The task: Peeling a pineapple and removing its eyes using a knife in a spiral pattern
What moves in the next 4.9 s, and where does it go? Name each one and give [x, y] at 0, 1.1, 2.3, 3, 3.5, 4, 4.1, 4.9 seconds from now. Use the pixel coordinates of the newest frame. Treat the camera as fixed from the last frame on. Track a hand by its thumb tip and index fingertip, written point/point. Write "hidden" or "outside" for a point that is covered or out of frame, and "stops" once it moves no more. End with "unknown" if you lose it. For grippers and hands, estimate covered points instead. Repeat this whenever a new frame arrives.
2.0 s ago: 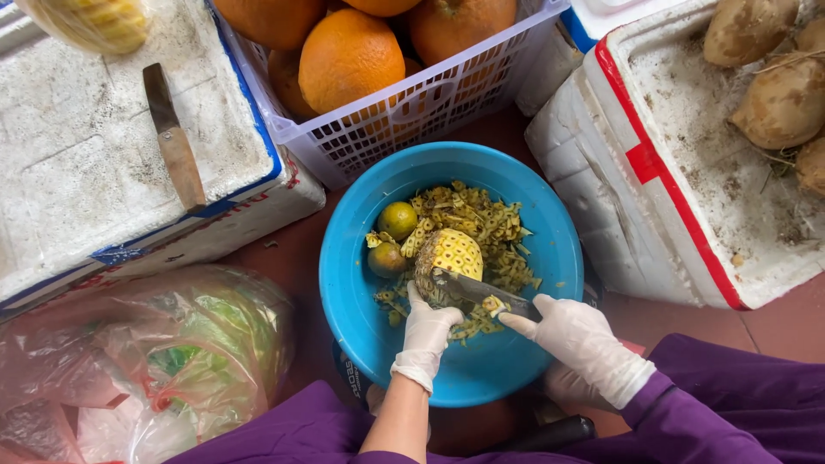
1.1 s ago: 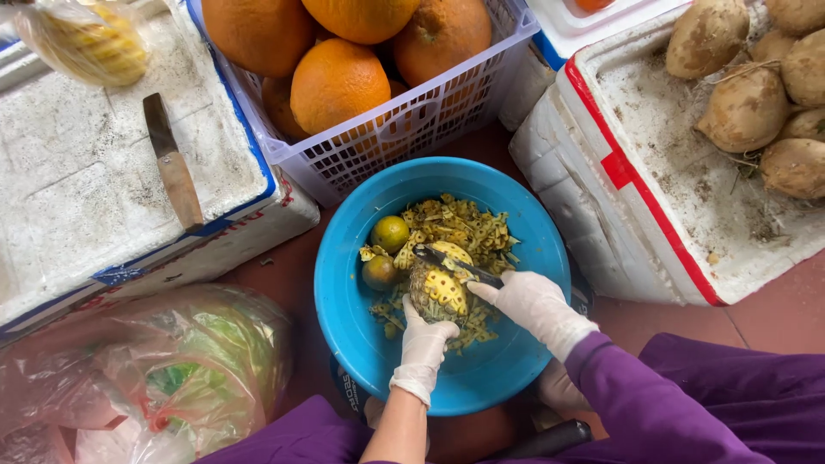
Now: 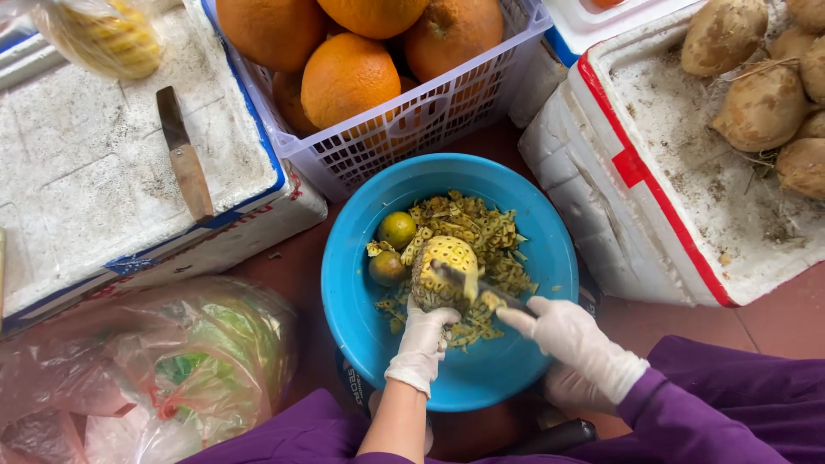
partly peeled pineapple: [443, 272] [444, 276] [444, 276] [404, 290] [407, 278] [435, 284] stops
dark-bladed peeling knife with wooden handle: [500, 298] [491, 265] [527, 327] [525, 313] [521, 304] [534, 289] [562, 305] [629, 339]
left hand: [459, 316]/[419, 293] [464, 317]/[420, 294] [459, 322]/[423, 293] [416, 342]/[390, 309] [415, 337]/[361, 290] [442, 339]/[392, 281] [445, 338]/[394, 282] [438, 326]/[389, 272]
right hand: [503, 304]/[527, 327] [475, 263]/[509, 273] [525, 291]/[511, 368] [505, 285]/[512, 347] [501, 282]/[508, 332] [518, 298]/[536, 317] [549, 293]/[553, 349] [628, 327]/[652, 376]

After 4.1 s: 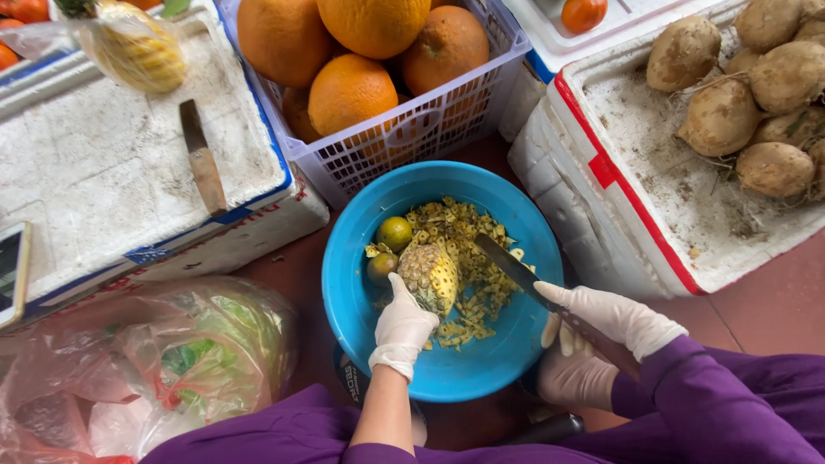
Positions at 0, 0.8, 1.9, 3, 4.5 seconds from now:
dark-bladed peeling knife with wooden handle: [547, 298] [609, 329] [569, 300] [489, 304] [465, 273]
left hand: [436, 327]/[390, 276] [431, 318]/[386, 268] [435, 326]/[388, 300] [442, 311]/[392, 289] [440, 322]/[392, 291]
right hand: [534, 286]/[540, 341] [608, 316]/[632, 362] [568, 325]/[597, 309] [476, 311]/[505, 311] [466, 295]/[470, 279]

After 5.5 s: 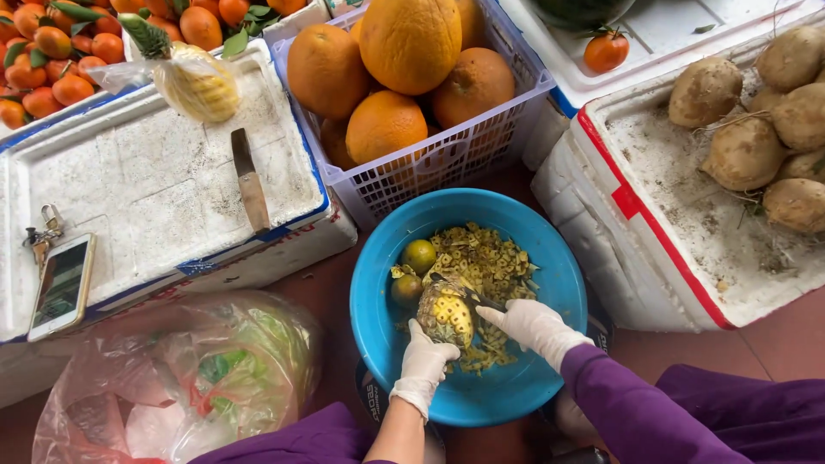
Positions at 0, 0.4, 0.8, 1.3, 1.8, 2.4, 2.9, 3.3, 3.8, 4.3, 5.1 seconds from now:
partly peeled pineapple: [446, 313] [443, 318] [441, 323] [443, 320] [446, 300] [448, 302] [445, 306] [442, 308] [441, 311] [453, 300] [453, 296]
dark-bladed peeling knife with wooden handle: [491, 305] [499, 313] [483, 305] [488, 297] [507, 337] [501, 329] [494, 316] [487, 302] [485, 295] [501, 336] [487, 313]
left hand: [455, 352]/[407, 320] [450, 360]/[405, 321] [452, 370]/[409, 323] [449, 370]/[407, 323] [454, 341]/[418, 317] [458, 341]/[419, 319] [455, 344]/[415, 321] [453, 348]/[416, 321] [449, 349]/[410, 319] [455, 341]/[403, 307] [452, 339]/[410, 306]
right hand: [476, 307]/[512, 326] [483, 314]/[519, 334] [515, 319]/[470, 309] [474, 295]/[498, 339] [498, 347]/[526, 345] [485, 352]/[512, 342] [493, 322]/[508, 319] [472, 293]/[496, 307] [468, 294]/[501, 328] [491, 349]/[521, 344] [477, 313]/[508, 323]

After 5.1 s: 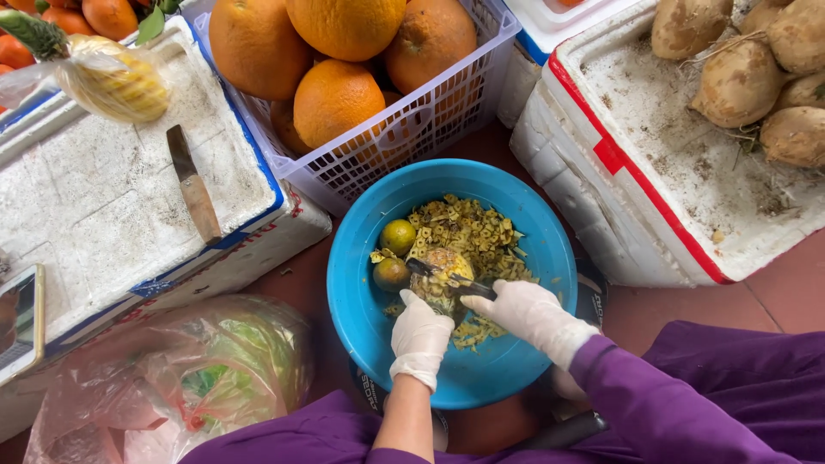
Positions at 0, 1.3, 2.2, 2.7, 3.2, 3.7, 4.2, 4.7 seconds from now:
partly peeled pineapple: [441, 276] [435, 299] [435, 302] [434, 291] [438, 278] [440, 279] [436, 284] [434, 294]
dark-bladed peeling knife with wooden handle: [478, 289] [478, 278] [477, 273] [492, 280] [502, 314] [492, 302] [478, 285] [479, 273]
left hand: [443, 322]/[397, 292] [442, 341]/[397, 300] [438, 348]/[393, 306] [440, 339]/[394, 302] [443, 322]/[396, 296] [445, 324]/[398, 296] [445, 328]/[397, 299] [443, 335]/[394, 298]
right hand: [467, 291]/[502, 295] [462, 280]/[497, 307] [460, 278]/[499, 309] [478, 280]/[503, 317] [490, 326]/[528, 322] [542, 328]/[487, 311] [475, 303]/[501, 298] [466, 280]/[503, 277]

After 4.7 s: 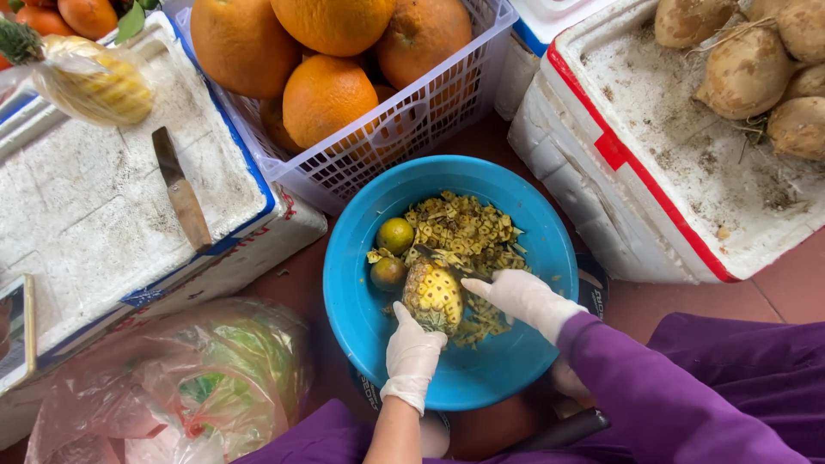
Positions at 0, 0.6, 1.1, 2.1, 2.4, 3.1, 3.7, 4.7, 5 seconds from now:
dark-bladed peeling knife with wooden handle: [477, 275] [489, 282] [486, 282] [474, 271] [480, 275] [483, 281] [476, 283] [498, 287] [504, 321]
left hand: [442, 339]/[391, 301] [439, 345]/[389, 306] [435, 351]/[389, 308] [435, 349]/[391, 306] [439, 348]/[391, 306] [451, 328]/[399, 307] [448, 329]/[399, 309] [441, 318]/[435, 318] [448, 325]/[395, 300]
right hand: [464, 283]/[502, 278] [530, 303]/[480, 288] [468, 285]/[505, 295] [459, 275]/[485, 297] [466, 276]/[499, 316] [469, 285]/[503, 286] [461, 289]/[494, 293] [493, 289]/[511, 321] [498, 337]/[528, 323]

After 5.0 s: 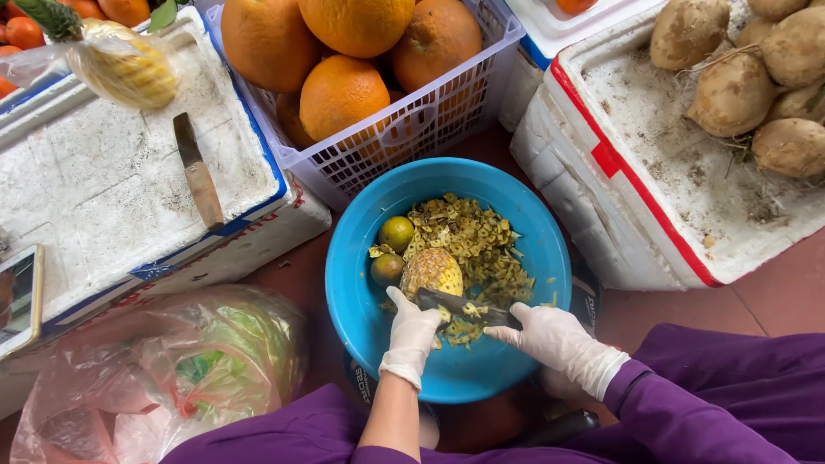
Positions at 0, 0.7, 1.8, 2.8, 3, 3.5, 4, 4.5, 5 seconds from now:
dark-bladed peeling knife with wooden handle: [495, 316] [469, 277] [466, 270] [469, 265] [485, 267] [500, 313] [502, 319] [496, 306] [490, 291]
left hand: [441, 318]/[391, 292] [449, 320]/[400, 292] [444, 328]/[400, 294] [433, 342]/[388, 297] [436, 334]/[390, 291] [450, 315]/[406, 300] [452, 318]/[404, 301] [449, 318]/[399, 301] [446, 329]/[399, 303]
right hand: [489, 330]/[518, 321] [495, 295]/[463, 283] [488, 299]/[456, 284] [458, 266]/[487, 308] [473, 255]/[486, 309] [488, 323]/[526, 321] [495, 331]/[532, 332] [488, 317]/[524, 322] [492, 309]/[492, 290]

